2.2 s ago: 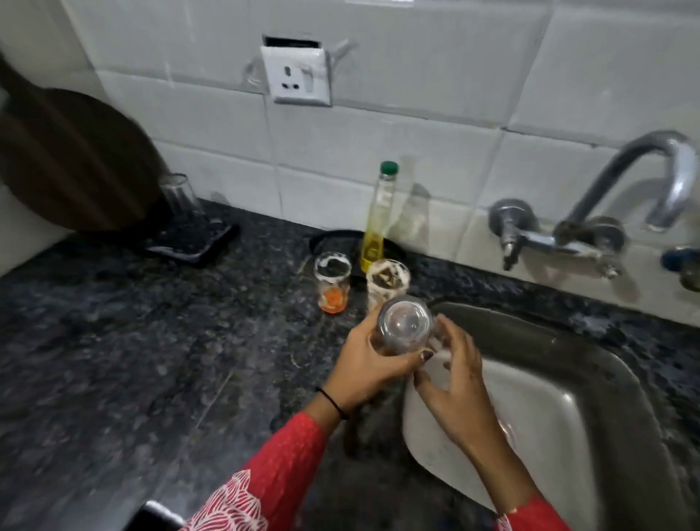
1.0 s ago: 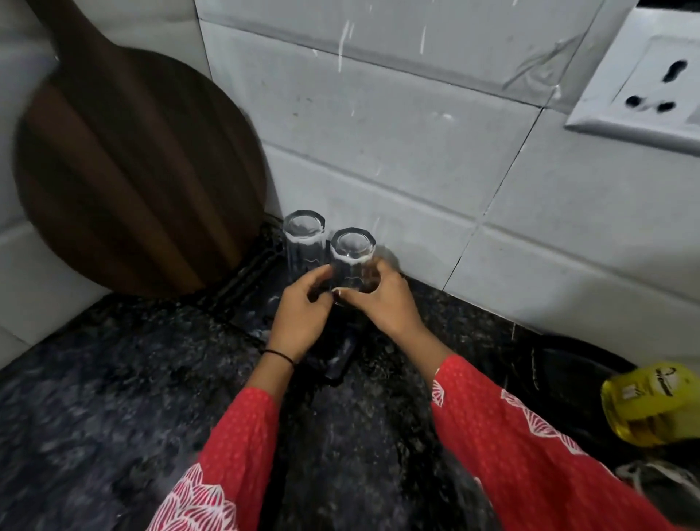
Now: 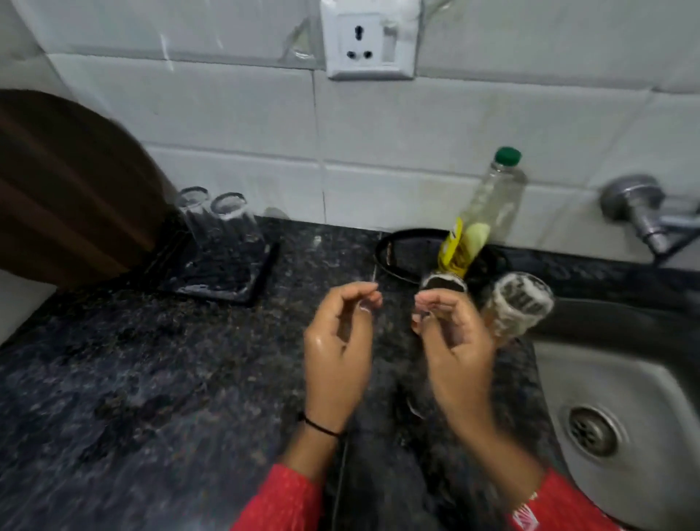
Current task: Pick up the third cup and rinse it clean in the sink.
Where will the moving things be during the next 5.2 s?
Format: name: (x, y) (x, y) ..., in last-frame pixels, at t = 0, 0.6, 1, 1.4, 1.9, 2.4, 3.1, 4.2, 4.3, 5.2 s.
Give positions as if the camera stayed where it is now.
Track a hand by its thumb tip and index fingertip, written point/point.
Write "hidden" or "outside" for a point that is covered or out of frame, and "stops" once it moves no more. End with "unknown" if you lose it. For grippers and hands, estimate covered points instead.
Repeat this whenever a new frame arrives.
clear faceted drinking glass: (440, 293) (453, 333) outside outside outside (670, 382) (663, 377) (664, 362) (651, 363) (659, 360)
chrome tap lever handle: (676, 247) (676, 247) (676, 247) (686, 247) (641, 244) (651, 246) stops
left hand: (363, 303)/(376, 289) (489, 347)/(450, 310) outside outside/(679, 286) (681, 258)/(646, 302) (642, 366)/(677, 374) (623, 343)/(659, 367) (638, 331)/(657, 353) (638, 330)/(651, 355) (631, 329)/(679, 354)
right hand: (428, 310)/(421, 294) (606, 401)/(605, 381) outside outside outside outside/(687, 367) (695, 380)/(682, 368) (663, 365)/(647, 365) (678, 378)/(648, 375) (671, 386)/(641, 367)

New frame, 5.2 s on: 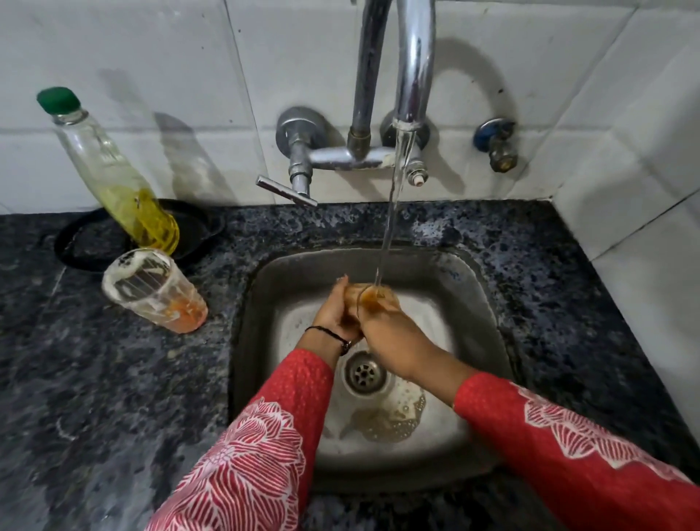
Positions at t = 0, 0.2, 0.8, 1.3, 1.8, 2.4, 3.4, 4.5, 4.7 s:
clear faceted drinking glass: (370, 302) (365, 292) (357, 290) (360, 294) (374, 309) (360, 306) (356, 299) (377, 309) (379, 302)
left hand: (349, 275)/(380, 293) (345, 272)/(378, 284) (337, 266)/(375, 277) (332, 264)/(363, 278) (361, 261)/(368, 286) (335, 278)/(363, 294) (380, 319)/(356, 278) (393, 300)/(400, 305) (402, 308)/(399, 291)
right hand: (366, 329)/(350, 314) (361, 297)/(351, 290) (357, 292)/(348, 282) (354, 312)/(342, 295) (353, 326)/(341, 313) (353, 324)/(343, 314) (347, 275)/(363, 296) (381, 256)/(379, 273) (378, 250)/(374, 265)

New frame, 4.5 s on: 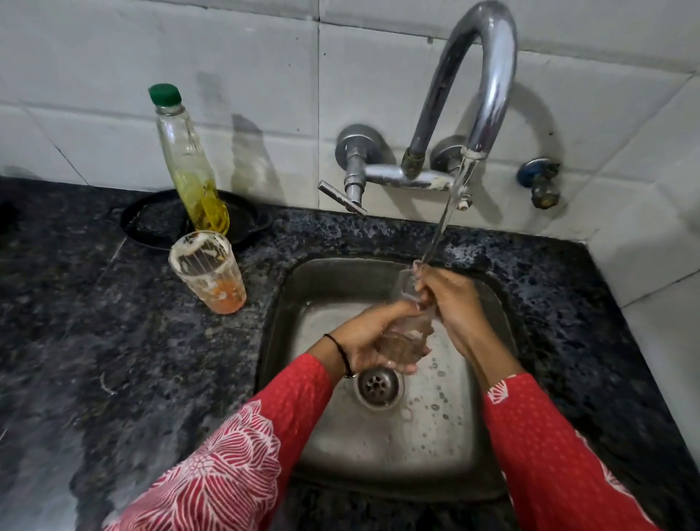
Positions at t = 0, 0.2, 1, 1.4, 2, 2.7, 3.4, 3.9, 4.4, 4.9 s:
clear faceted drinking glass: (408, 319) (410, 312) (406, 311) (404, 311) (406, 315) (407, 293) (413, 305) (394, 312) (408, 282) (409, 273)
chrome tap lever handle: (342, 198) (342, 198) (342, 198) (342, 198) (342, 198) (342, 198) (342, 198) (342, 198) (342, 198) (355, 189)
left hand: (425, 312)/(430, 318) (433, 320)/(431, 305) (428, 334)/(417, 290) (426, 328)/(411, 280) (430, 318)/(432, 308) (422, 334)/(405, 283) (408, 270)/(413, 258) (406, 333)/(410, 324) (402, 325)/(406, 285) (359, 197)/(352, 188)
right hand: (417, 270)/(414, 285) (416, 263)/(411, 276) (407, 274)/(405, 289) (406, 270)/(404, 286) (419, 268)/(409, 286) (382, 307)/(403, 275) (441, 301)/(407, 293) (405, 261)/(393, 268) (384, 291)/(422, 254) (382, 272)/(428, 232)

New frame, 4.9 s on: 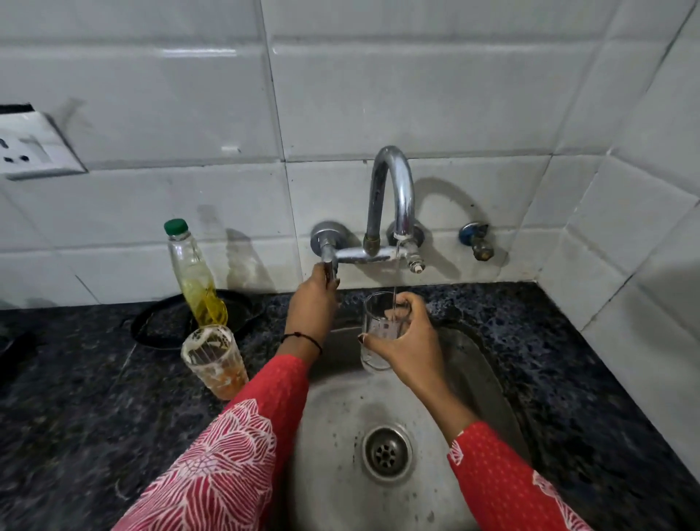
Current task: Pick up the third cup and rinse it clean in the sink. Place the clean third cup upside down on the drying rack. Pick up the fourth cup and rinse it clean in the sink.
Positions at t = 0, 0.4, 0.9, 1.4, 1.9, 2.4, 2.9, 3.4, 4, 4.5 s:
clear faceted drinking glass: (384, 331) (369, 409) (361, 421) (109, 372) outside outside outside outside outside hidden
tall ribbed drinking glass: (215, 362) (215, 362) (215, 362) (215, 362) (215, 362) (215, 362) (215, 362) (215, 362) (245, 367) (416, 370)
left hand: (333, 276)/(327, 270) (348, 403)/(360, 381) (371, 466)/(364, 410) (123, 412)/(99, 349) outside outside outside outside (257, 391)/(241, 349) (359, 306)/(321, 293)
right hand: (361, 333)/(391, 295) (376, 379)/(365, 390) (385, 397)/(353, 422) (150, 390)/(109, 335) outside outside outside (93, 357)/(69, 335) (282, 411)/(291, 360) (387, 394)/(415, 349)

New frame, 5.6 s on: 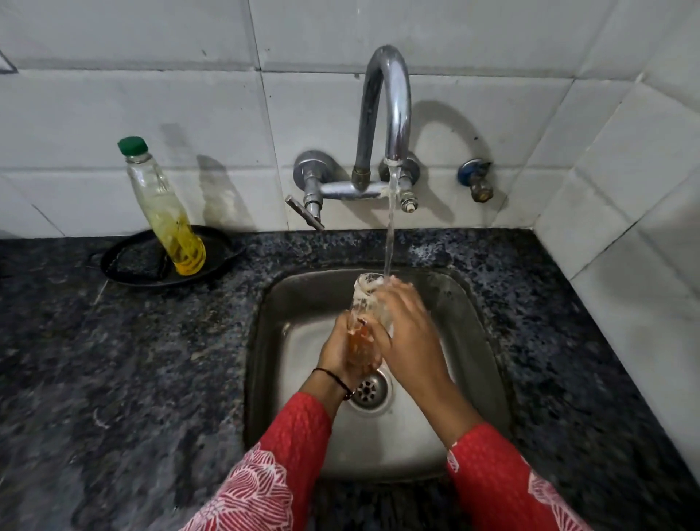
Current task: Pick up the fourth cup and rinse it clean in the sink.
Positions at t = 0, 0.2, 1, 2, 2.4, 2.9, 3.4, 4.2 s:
tall ribbed drinking glass: (369, 319) (356, 314) (360, 332) (369, 346) (363, 339) (369, 337) (367, 349) (361, 360)
left hand: (357, 308)/(381, 317) (339, 299)/(364, 305) (348, 300)/(362, 317) (348, 318)/(369, 338) (354, 317)/(371, 337) (354, 321)/(364, 333) (359, 321)/(367, 345) (350, 327)/(369, 351)
right hand: (365, 317)/(369, 292) (369, 297)/(366, 298) (350, 354)/(341, 342) (349, 363)/(340, 354) (348, 349)/(339, 335) (348, 355)/(333, 340) (352, 364)/(348, 358) (353, 373)/(349, 356)

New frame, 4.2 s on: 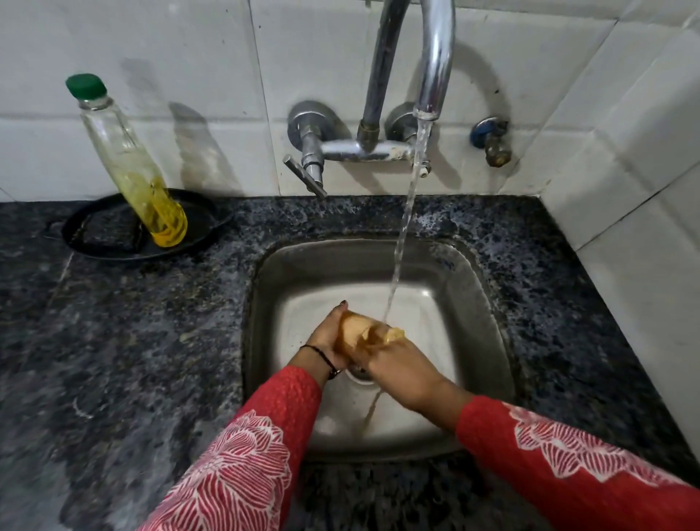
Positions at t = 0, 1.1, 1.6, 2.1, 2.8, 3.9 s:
tall ribbed drinking glass: (365, 337) (376, 322) (387, 321) (378, 322) (378, 312) (378, 315)
left hand: (351, 302)/(372, 327) (349, 280)/(365, 295) (393, 310)/(408, 314) (400, 316)/(399, 299) (399, 330)/(372, 290) (408, 310)/(400, 286)
right hand: (358, 352)/(353, 334) (414, 314)/(396, 320) (404, 278)/(383, 284) (382, 271)/(382, 281) (370, 280)/(381, 298) (375, 256)/(382, 282)

